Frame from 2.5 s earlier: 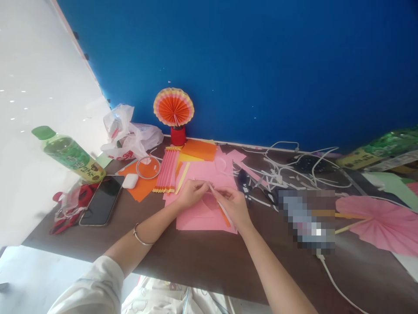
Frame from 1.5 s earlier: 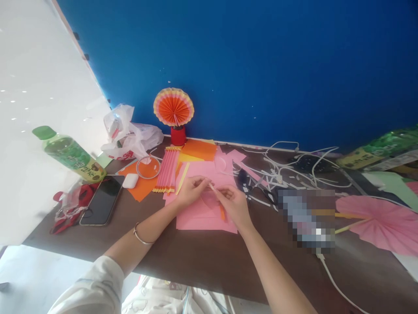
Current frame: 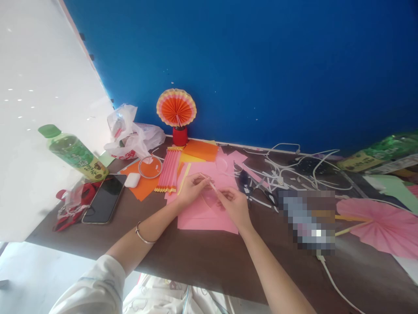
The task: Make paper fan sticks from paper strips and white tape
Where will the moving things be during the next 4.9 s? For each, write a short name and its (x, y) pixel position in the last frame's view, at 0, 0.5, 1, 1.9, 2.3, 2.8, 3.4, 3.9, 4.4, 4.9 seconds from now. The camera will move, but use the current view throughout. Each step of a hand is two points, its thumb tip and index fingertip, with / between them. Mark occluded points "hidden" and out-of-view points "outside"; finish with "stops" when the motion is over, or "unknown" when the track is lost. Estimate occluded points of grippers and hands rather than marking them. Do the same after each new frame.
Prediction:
orange paper strip with white tape: (216, 191) (214, 187) (213, 185) (208, 181) (209, 180) (206, 178) (203, 175) (204, 175) (200, 175) (209, 185)
left hand: (210, 179)/(210, 181) (215, 186)/(216, 187) (214, 185)/(216, 186) (208, 177)/(208, 177) (211, 181)/(212, 181) (210, 181)/(209, 181) (213, 183)/(210, 183) (216, 189)/(214, 184) (219, 190)/(209, 185) (219, 193)/(218, 194)
right hand: (215, 190)/(218, 193) (216, 190)/(216, 192) (216, 190)/(219, 191) (216, 190)/(217, 191) (217, 191)/(216, 192) (219, 188)/(219, 191) (219, 190)/(220, 192) (219, 192)/(218, 194) (219, 193)/(215, 191) (233, 186)/(230, 184)

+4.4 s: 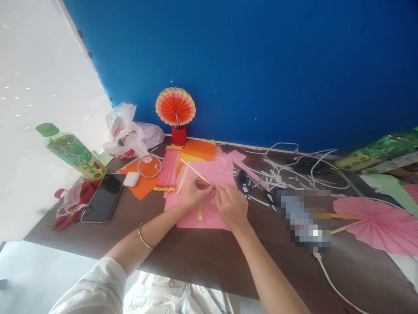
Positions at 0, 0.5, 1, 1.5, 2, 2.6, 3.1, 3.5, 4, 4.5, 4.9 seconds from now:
orange paper strip with white tape: (199, 174) (208, 184) (208, 186) (207, 186) (207, 187) (205, 186) (205, 187) (203, 185) (205, 185) stops
left hand: (217, 189)/(208, 184) (218, 192)/(217, 193) (219, 187)/(218, 195) (214, 183)/(214, 191) (209, 181)/(212, 181) (215, 185)/(219, 185) (217, 188)/(222, 189) (215, 187)/(215, 184) (216, 188)/(215, 183) (214, 193)/(212, 189) (217, 190)/(213, 190)
right hand: (218, 192)/(214, 190) (232, 185)/(228, 183) (231, 189)/(220, 186) (227, 190)/(215, 185) (239, 189)/(227, 174) (225, 189)/(219, 193) (224, 189)/(216, 196) (220, 189)/(215, 197) (217, 192)/(215, 189) (217, 195)/(214, 195) (219, 193)/(216, 193)

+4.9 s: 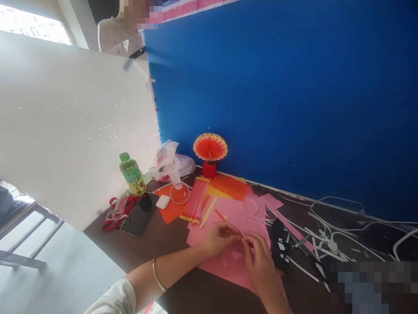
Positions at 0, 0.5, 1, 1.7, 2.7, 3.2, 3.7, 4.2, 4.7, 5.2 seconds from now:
left hand: (243, 237)/(238, 235) (240, 237)/(230, 232) (237, 241)/(239, 237) (232, 237)/(236, 235) (230, 237)/(234, 233) (230, 237)/(234, 234) (227, 234)/(233, 232) (225, 232)/(231, 229) (219, 222)/(223, 222) (204, 211)/(204, 208)
right hand: (245, 241)/(242, 240) (240, 238)/(240, 240) (247, 242)/(243, 243) (253, 236)/(254, 238) (244, 238)/(247, 239) (245, 240)/(247, 242) (257, 238)/(259, 247) (308, 240)/(301, 241) (319, 246)/(320, 243) (238, 244)/(238, 243)

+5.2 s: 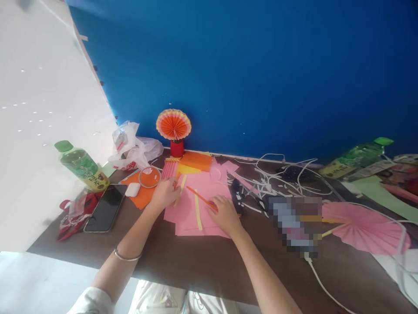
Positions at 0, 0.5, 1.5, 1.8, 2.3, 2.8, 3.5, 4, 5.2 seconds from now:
orange paper strip with white tape: (202, 198) (200, 195) (193, 195) (187, 196) stops
yellow paper strip: (198, 211) (198, 211) (198, 211) (192, 204) (208, 188) (204, 189) (197, 189) stops
yellow paper strip: (182, 186) (182, 186) (180, 185) (181, 187) (181, 192) (179, 200) stops
white tape roll: (149, 177) (149, 177) (149, 177) (149, 177) (149, 177) (149, 177) (149, 177) (170, 171) (203, 209)
left hand: (178, 187)/(177, 184) (176, 195)/(177, 196) (180, 198)/(186, 196) (183, 194)/(186, 194) (185, 196)/(188, 195) (185, 201)/(188, 200) (172, 186)/(176, 180) (172, 183)/(175, 182) (202, 230)/(206, 213)
right hand: (209, 205)/(209, 204) (214, 199)/(209, 195) (202, 207)/(201, 207) (195, 227)/(194, 226) (225, 193)/(225, 189) (216, 201)/(211, 198) (220, 198)/(218, 204) (220, 197)/(217, 194) (212, 199)/(210, 200)

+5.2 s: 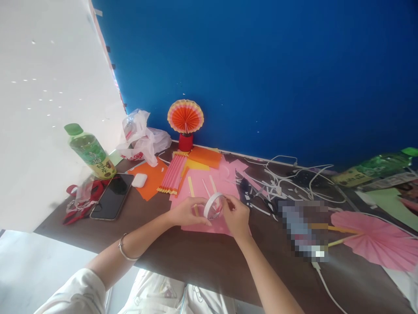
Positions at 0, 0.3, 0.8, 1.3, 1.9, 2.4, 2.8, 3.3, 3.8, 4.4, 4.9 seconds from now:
white tape roll: (214, 207) (214, 205) (213, 203) (215, 208) (216, 205) (199, 189) (196, 188) (195, 189) (175, 184) stops
black utility knife: (244, 190) (244, 190) (244, 190) (244, 190) (244, 190) (243, 190) (261, 182) (290, 185) (209, 198) (202, 203) (201, 203)
left hand: (212, 228)/(216, 212) (214, 225)/(218, 218) (213, 214)/(212, 217) (211, 215)/(215, 223) (208, 203)/(210, 214) (191, 186)/(193, 193) (191, 185)/(195, 191) (188, 184)/(195, 191) (170, 168)/(171, 173) (175, 174)/(177, 167) (175, 176)/(177, 168)
right hand: (222, 197)/(220, 198) (220, 196)/(221, 208) (219, 198)/(223, 189) (223, 200)/(219, 196) (222, 200)/(221, 199) (243, 197)/(251, 192) (260, 185)/(259, 188) (276, 189)/(283, 190) (215, 208)/(214, 198) (210, 212)/(207, 202) (210, 212)/(206, 203)

